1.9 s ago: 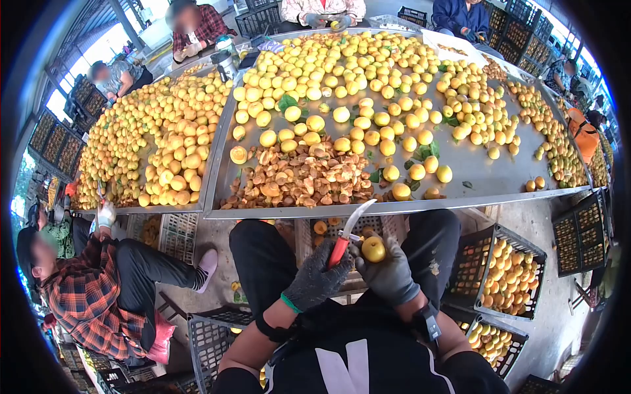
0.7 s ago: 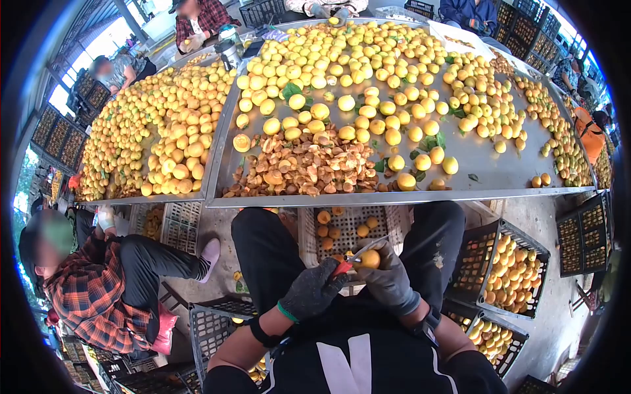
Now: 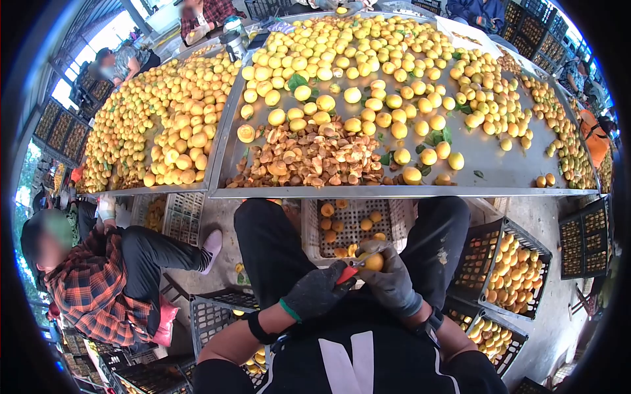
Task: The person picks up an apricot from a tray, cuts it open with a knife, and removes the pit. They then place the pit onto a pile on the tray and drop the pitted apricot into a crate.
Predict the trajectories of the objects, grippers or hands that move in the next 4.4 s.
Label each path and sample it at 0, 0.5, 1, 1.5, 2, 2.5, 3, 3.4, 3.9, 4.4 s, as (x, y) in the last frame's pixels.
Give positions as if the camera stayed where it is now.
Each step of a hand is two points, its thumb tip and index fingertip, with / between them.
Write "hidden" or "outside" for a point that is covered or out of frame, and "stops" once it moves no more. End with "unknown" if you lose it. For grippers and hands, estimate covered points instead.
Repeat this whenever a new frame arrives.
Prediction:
red-handled curved knife: (355, 267) (362, 264) (365, 262) (358, 266) (356, 263) (346, 239) (346, 277) (351, 273) (356, 262) (356, 257)
yellow-orange apricot: (373, 262) (378, 259) (380, 264) (377, 264) (375, 262) (392, 242) (386, 255) (381, 258) (384, 254) (378, 254)
left hand: (349, 285)/(342, 266) (363, 281)/(354, 256) (366, 295)/(365, 278) (371, 292)/(370, 257) (369, 289)/(373, 260) (359, 256)/(355, 223) (349, 283)/(351, 263) (345, 276)/(350, 259) (352, 270)/(359, 253) (358, 266)/(356, 248)
right hand: (362, 275)/(365, 249) (368, 275)/(374, 246) (367, 281)/(382, 247) (374, 277)/(374, 253) (363, 274)/(376, 245) (397, 249)/(389, 225) (378, 280)/(385, 241) (373, 278)/(381, 244) (377, 275)/(387, 239) (370, 272)/(378, 239)

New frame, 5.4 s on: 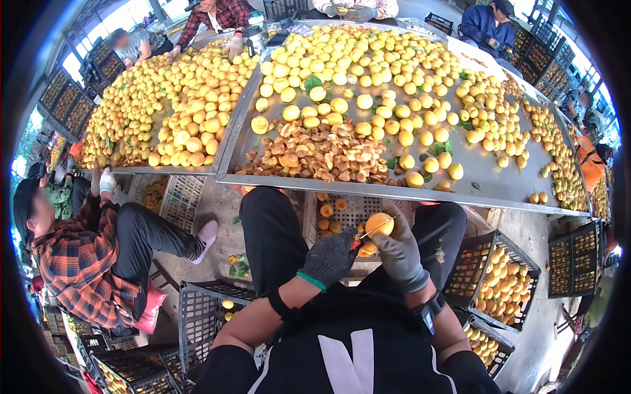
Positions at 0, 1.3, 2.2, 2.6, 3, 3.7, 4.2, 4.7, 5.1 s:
red-handled curved knife: (359, 238) (338, 229) (361, 250) (351, 237) (329, 203) (318, 207) (321, 210) (312, 199) (316, 204)
yellow-orange apricot: (380, 227) (381, 220) (373, 244) (375, 235) (386, 228) (380, 239) (376, 210) (357, 256) (347, 273)
left hand: (359, 247)/(351, 231) (348, 244)/(342, 230) (377, 266)/(372, 229) (375, 243)/(374, 224) (360, 226)/(361, 218) (337, 211)/(347, 212) (339, 218)/(347, 215) (335, 205)/(343, 203) (335, 210)/(348, 207)
right hand: (382, 230)/(378, 208) (395, 214)/(379, 215) (357, 250)/(363, 230) (379, 224)/(380, 215) (387, 211)/(388, 202) (388, 228)/(381, 220) (384, 200)/(378, 194) (344, 261)/(345, 258) (345, 251)/(329, 266)

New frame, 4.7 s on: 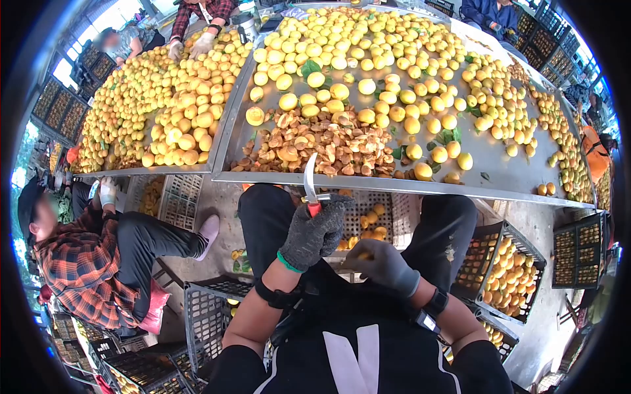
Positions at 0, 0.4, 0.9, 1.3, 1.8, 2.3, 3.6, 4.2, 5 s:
red-handled curved knife: (314, 201) (317, 207) (299, 207) (300, 218) (303, 226) (309, 223) (277, 200) (322, 204) (336, 214)
yellow-orange apricot: (364, 258) (353, 278) (351, 266) (360, 264) (359, 265) (361, 262) (358, 229) hidden hidden
yellow apricot: (453, 149) (453, 149) (453, 149) (453, 149) (453, 149) (453, 149) (453, 149) (453, 149) (437, 141)
left hand: (338, 207)/(348, 204) (339, 214)/(353, 209) (319, 199)/(334, 194) (324, 210)/(336, 210) (330, 222)/(337, 221) (338, 214)/(346, 216) (291, 192)/(302, 197) (343, 208)/(345, 213) (354, 220)/(354, 225)
right hand: (350, 264)/(350, 259) (350, 256)/(334, 270) (350, 267)/(344, 252) (351, 268)/(351, 250) (351, 272)/(351, 253) (348, 272)/(352, 252) (355, 218)/(348, 217) (463, 159)/(467, 144) (440, 148)/(440, 130)

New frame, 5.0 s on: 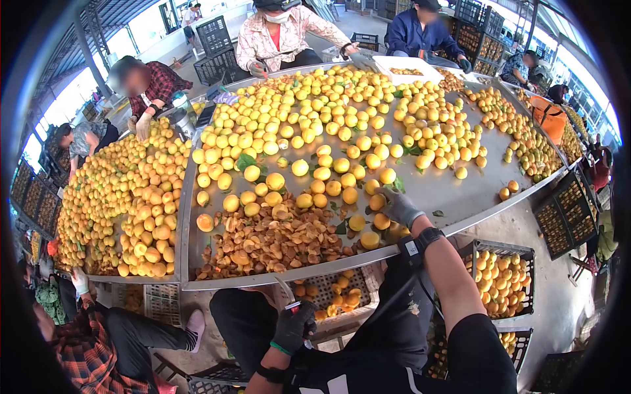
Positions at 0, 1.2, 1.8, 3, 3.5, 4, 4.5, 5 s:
red-handled curved knife: (293, 306) (318, 317) (322, 325) (325, 322) (322, 321) (294, 322) (324, 343) (322, 348)
yellow apricot: (378, 202) (335, 314) (339, 332) (340, 325) (337, 323) (360, 300) (351, 334) (350, 344)
left hand: (311, 307)/(312, 311) (320, 332)/(322, 326) (311, 337)/(309, 324) (337, 344)/(328, 323) (333, 338)/(330, 325) (310, 342)/(292, 320) (328, 353)/(317, 337) (322, 356)/(318, 340)
right hand: (382, 208)/(378, 190) (348, 304)/(330, 300) (341, 342)/(336, 318) (333, 341)/(335, 317) (332, 337)/(327, 314) (377, 294)/(350, 288) (344, 354)/(340, 327) (340, 365)/(336, 340)

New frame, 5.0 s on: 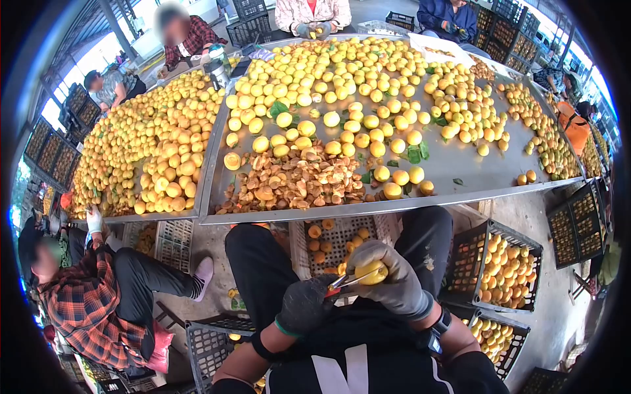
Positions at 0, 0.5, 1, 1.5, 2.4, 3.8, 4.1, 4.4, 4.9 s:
red-handled curved knife: (336, 286) (339, 290) (336, 282) (340, 271) (336, 263) (348, 271) (348, 289) (345, 300) (342, 279)
yellow apricot: (371, 272) (367, 274) (359, 273) (358, 264) (345, 248) (354, 272) (350, 280) (349, 286) (348, 272)
left hand: (335, 295)/(334, 277) (334, 298)/(336, 280) (334, 284)/(338, 267) (334, 278)/(333, 263) (337, 274)/(332, 257) (353, 292)/(343, 250) (345, 290)/(351, 263) (344, 290)/(355, 270) (357, 282)/(355, 258)
right hand: (358, 295)/(358, 264) (352, 298)/(355, 269) (345, 291)/(352, 266) (347, 277)/(353, 246) (349, 257)/(340, 246) (351, 267)/(343, 259) (347, 268)/(344, 254) (342, 286)/(336, 264) (340, 270)/(345, 251)

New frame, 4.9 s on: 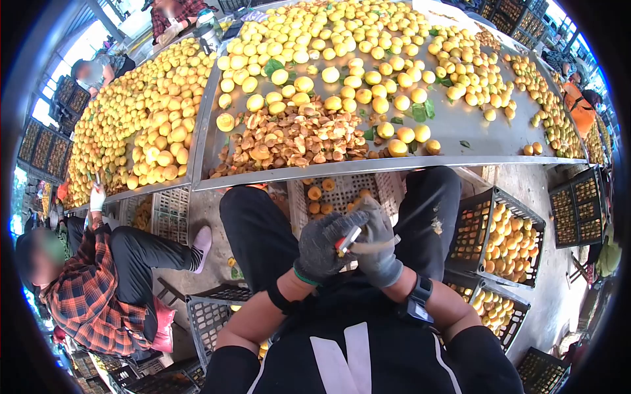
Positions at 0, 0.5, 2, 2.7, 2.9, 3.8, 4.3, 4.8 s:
red-handled curved knife: (347, 242) (307, 184) (299, 185) (285, 201) (287, 195) (276, 217) (283, 212) (293, 209)
yellow apricot: (353, 234) (372, 199) (365, 179) (336, 255) (331, 247) (346, 249) stops
left hand: (364, 246)/(362, 218) (332, 193)/(334, 187) (319, 194)/(315, 182) (319, 217)/(324, 205) (312, 192)/(313, 179) (302, 202)/(299, 196) (306, 195)/(309, 195) (316, 192)/(322, 193)
right hand: (344, 233)/(349, 211) (380, 181)/(360, 189) (365, 155)/(354, 164) (333, 231)/(318, 243) (332, 239)/(326, 238) (339, 257)/(334, 238) (339, 261)/(336, 242) (336, 263)/(339, 237)

